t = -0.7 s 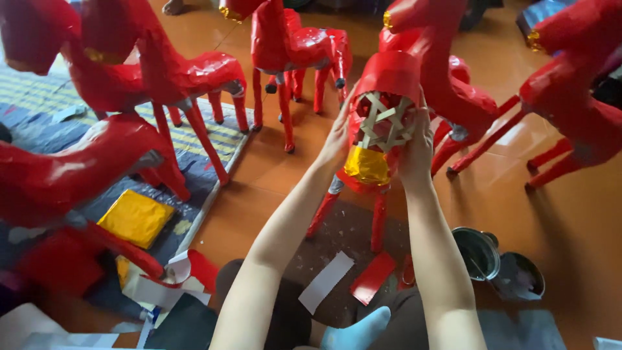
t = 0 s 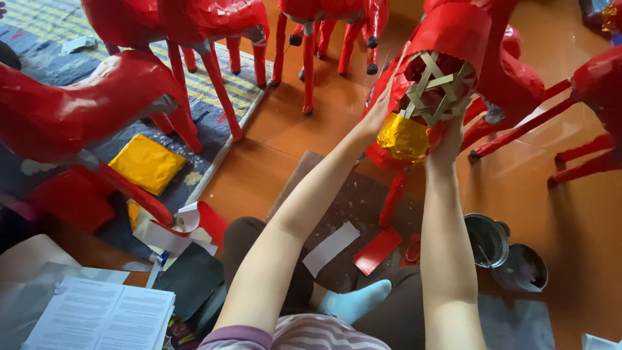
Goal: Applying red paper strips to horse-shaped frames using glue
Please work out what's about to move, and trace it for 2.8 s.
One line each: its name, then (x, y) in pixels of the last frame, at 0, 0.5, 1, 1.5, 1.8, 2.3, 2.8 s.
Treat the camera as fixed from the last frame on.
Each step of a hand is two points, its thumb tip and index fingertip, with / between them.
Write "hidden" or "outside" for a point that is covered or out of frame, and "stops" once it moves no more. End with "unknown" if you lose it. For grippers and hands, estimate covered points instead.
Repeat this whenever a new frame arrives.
paper strip with white backing: (330, 249) (330, 249) (340, 245) (345, 248) (344, 242) (337, 234) (349, 238)
thin glue brush: hidden hidden hidden (468, 245) (458, 235) (451, 244) (405, 282)
left hand: (378, 81)/(388, 56) (384, 87)/(392, 66) (329, 244)/(323, 235) (324, 254)/(325, 245) (328, 260)/(322, 242) (322, 239)/(320, 235) (337, 249)/(338, 249)
right hand: (467, 99)/(443, 108) (464, 135)/(456, 114) (461, 253)/(474, 253) (464, 267)/(464, 266) (446, 247)/(441, 249) (446, 249)/(441, 244) (405, 267)/(397, 268)

